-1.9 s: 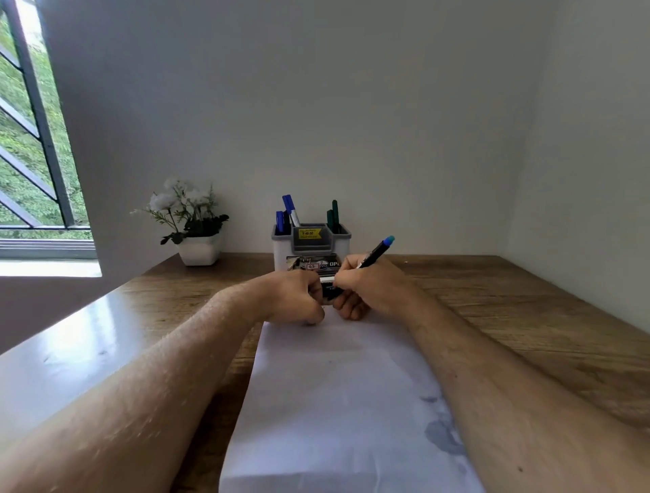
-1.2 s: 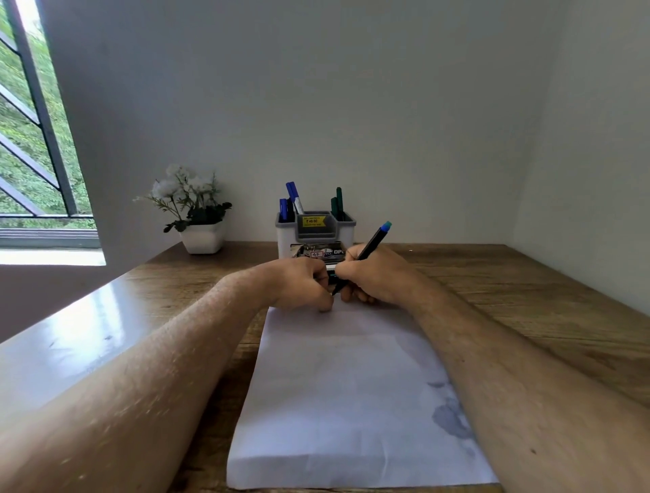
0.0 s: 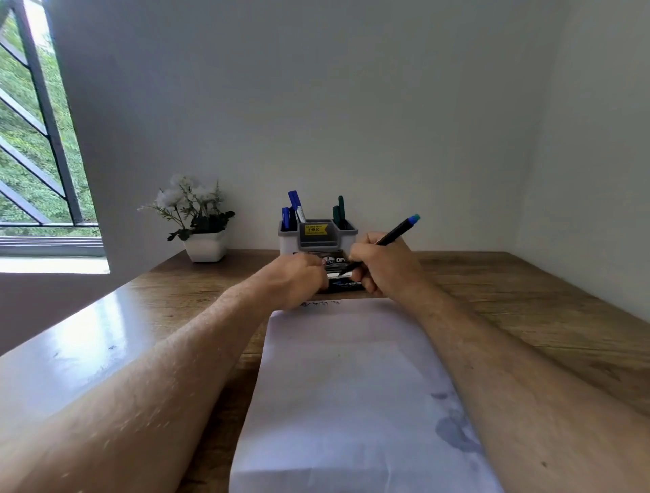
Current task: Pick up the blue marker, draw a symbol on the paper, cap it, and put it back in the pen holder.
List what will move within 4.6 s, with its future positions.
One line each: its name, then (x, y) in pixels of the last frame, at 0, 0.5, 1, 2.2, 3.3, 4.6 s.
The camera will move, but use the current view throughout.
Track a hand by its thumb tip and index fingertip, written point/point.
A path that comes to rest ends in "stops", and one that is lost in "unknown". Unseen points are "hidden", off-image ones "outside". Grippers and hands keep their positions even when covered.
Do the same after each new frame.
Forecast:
black marker with blue cap: (379, 245) (383, 233) (358, 236) (330, 238) (317, 248) (293, 220)
left hand: (325, 272)/(332, 283) (310, 241)/(315, 235) (292, 236)/(293, 234) (287, 219)/(281, 221) (321, 246)/(297, 212) (300, 215)/(287, 183)
right hand: (352, 253)/(356, 259) (354, 232)/(360, 234) (365, 227)/(362, 233) (332, 242)/(334, 237) (330, 259)/(332, 278) (330, 275)/(322, 276)

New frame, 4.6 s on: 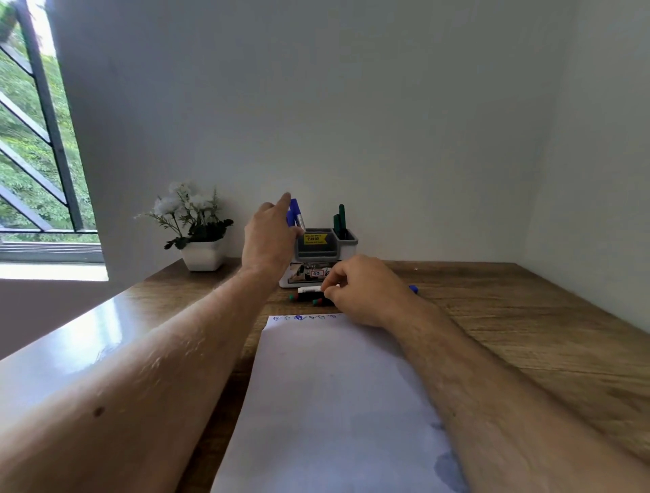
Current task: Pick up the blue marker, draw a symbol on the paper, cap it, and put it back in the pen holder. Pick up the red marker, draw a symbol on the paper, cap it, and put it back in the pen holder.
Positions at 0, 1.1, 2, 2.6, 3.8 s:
black marker with red cap: (324, 302) (324, 302) (338, 295) (362, 225) (341, 251)
left hand: (298, 225)/(286, 191) (313, 246)/(328, 253) (319, 220)/(321, 247) (328, 231)/(332, 238) (313, 226)/(325, 214)
right hand: (327, 288)/(319, 289) (347, 303)/(334, 293) (338, 286)/(333, 283) (364, 218)/(364, 220) (328, 235)/(331, 266)

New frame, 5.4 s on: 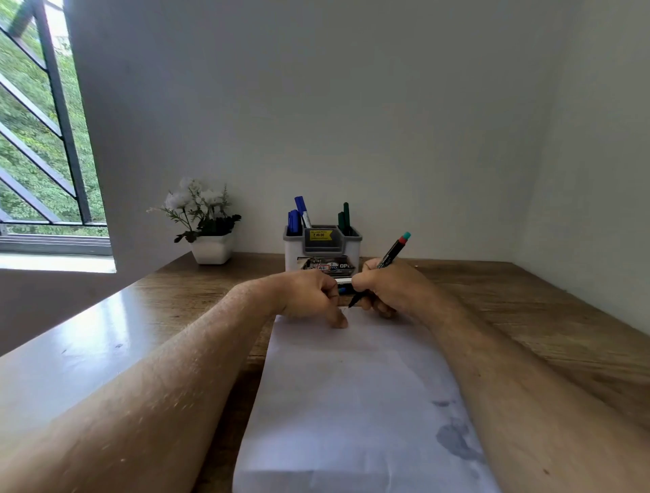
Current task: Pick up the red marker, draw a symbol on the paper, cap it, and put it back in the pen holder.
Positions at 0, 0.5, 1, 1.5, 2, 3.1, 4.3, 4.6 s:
black marker with red cap: (380, 268) (380, 271) (381, 270) (384, 267) (389, 245) (361, 237) (339, 242) (333, 232)
left hand: (345, 324)/(336, 311) (345, 324)/(337, 312) (345, 324)/(336, 312) (346, 320)/(338, 311) (313, 246)/(336, 238) (309, 231)/(309, 232) (324, 227)/(310, 216) (328, 216)/(306, 194)
right hand: (352, 284)/(360, 289) (351, 285)/(359, 291) (350, 282)/(358, 290) (355, 279)/(359, 287) (356, 250)/(370, 252) (357, 238)/(349, 232) (353, 243)/(345, 258) (359, 243)/(350, 255)

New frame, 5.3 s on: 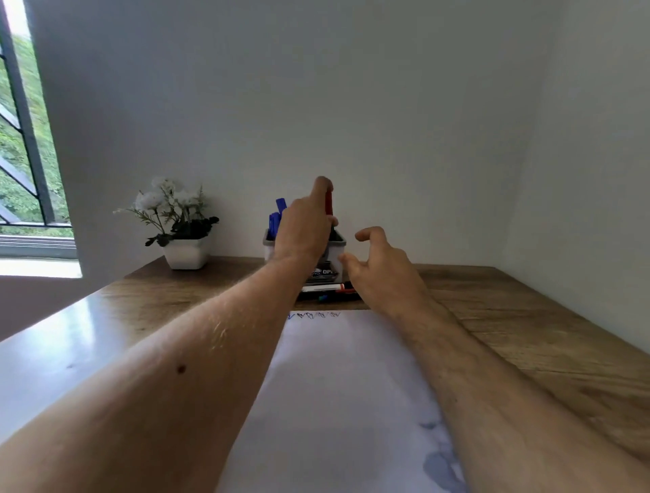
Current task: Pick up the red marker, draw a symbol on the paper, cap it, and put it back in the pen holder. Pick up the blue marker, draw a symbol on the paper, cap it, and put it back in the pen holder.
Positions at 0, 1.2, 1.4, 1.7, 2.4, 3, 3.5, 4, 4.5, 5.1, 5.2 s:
black marker with blue cap: (339, 298) (339, 298) (339, 298) (338, 301) (351, 254) (332, 246) (333, 265) (336, 245) (367, 274) (381, 262) (379, 275)
left hand: (329, 210)/(328, 188) (289, 264)/(302, 263) (302, 275)/(314, 272) (307, 280)/(321, 274) (290, 267)/(317, 251) (289, 235)/(297, 230) (303, 245)/(316, 238) (295, 223)/(305, 217) (304, 255)/(322, 256) (346, 332)/(328, 322) (346, 336)/(326, 323)
right hand: (343, 249)/(356, 232) (350, 301)/(337, 293) (349, 296)/(338, 285) (350, 300)/(339, 292) (353, 239)/(349, 229) (350, 245)/(366, 251) (322, 259)/(320, 266) (320, 237)/(338, 268) (357, 264)/(353, 240) (358, 270)/(355, 282) (353, 283)/(356, 291)

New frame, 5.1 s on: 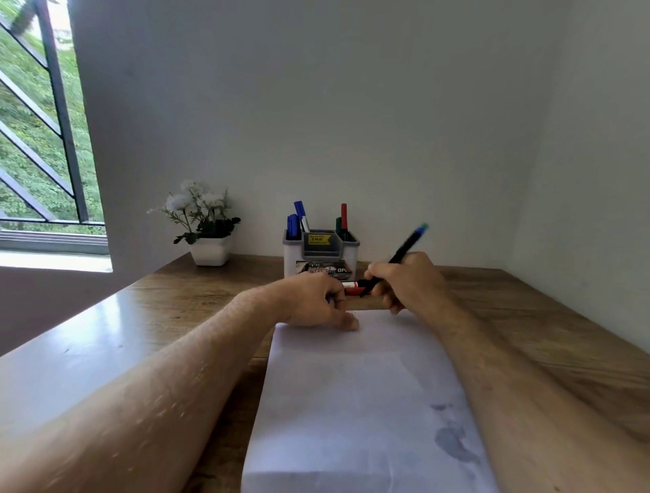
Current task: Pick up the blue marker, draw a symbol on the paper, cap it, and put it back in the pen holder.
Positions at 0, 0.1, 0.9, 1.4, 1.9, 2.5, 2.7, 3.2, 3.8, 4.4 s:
black marker with blue cap: (394, 260) (392, 272) (392, 278) (392, 277) (393, 275) (390, 254) (387, 253) (367, 253) (344, 260) (345, 261)
left hand: (360, 324)/(343, 315) (360, 328)/(341, 317) (364, 329)/(347, 315) (346, 317)/(350, 315) (344, 317)/(350, 315) (321, 261)/(334, 249) (312, 250)/(315, 242) (308, 246)/(313, 243) (306, 234)/(305, 242) (308, 241)/(306, 241)
right hand: (372, 269)/(369, 279) (367, 280)/(369, 288) (364, 286)/(372, 295) (366, 283)/(374, 294) (366, 281)/(375, 289) (368, 251)/(362, 255) (384, 243)/(365, 249) (371, 246)/(373, 253) (351, 266)/(347, 255) (350, 252)/(351, 268)

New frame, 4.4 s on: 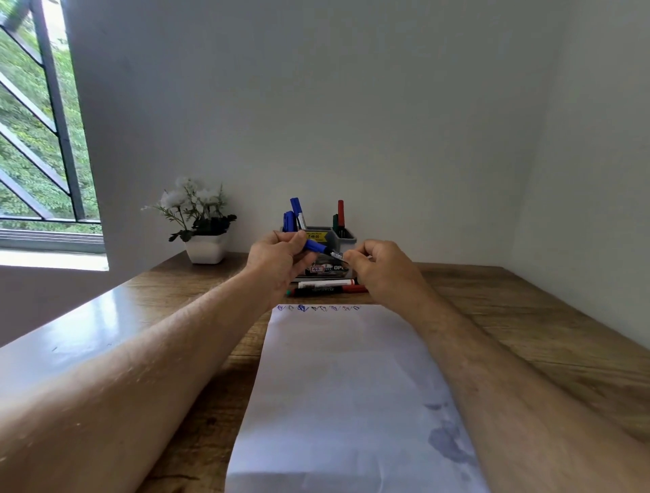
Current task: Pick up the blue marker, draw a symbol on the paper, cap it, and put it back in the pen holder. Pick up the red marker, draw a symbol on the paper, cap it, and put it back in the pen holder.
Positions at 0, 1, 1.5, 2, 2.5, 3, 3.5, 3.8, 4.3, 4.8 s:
black marker with blue cap: (340, 257) (311, 202) (334, 192) (338, 214) (336, 222) stops
black marker with red cap: (327, 291) (327, 291) (327, 291) (327, 291) (327, 291) (330, 290) (336, 252) (352, 250) (355, 242) (355, 242)
left hand: (303, 237)/(301, 238) (315, 210)/(300, 163) (338, 197)/(329, 155) (341, 218)/(335, 188) (322, 262)/(324, 264) (323, 284)/(320, 280) (337, 255)/(329, 264) (359, 261)/(354, 268) (324, 218)/(332, 223) (320, 215)/(327, 226)
right hand: (346, 247)/(347, 264) (357, 278)/(337, 274) (351, 282)/(328, 280) (349, 282)/(328, 281) (367, 283)/(351, 274) (357, 285)/(342, 279) (362, 265)/(352, 268) (354, 226)/(342, 239) (345, 238)/(342, 240) (335, 233)/(343, 249)

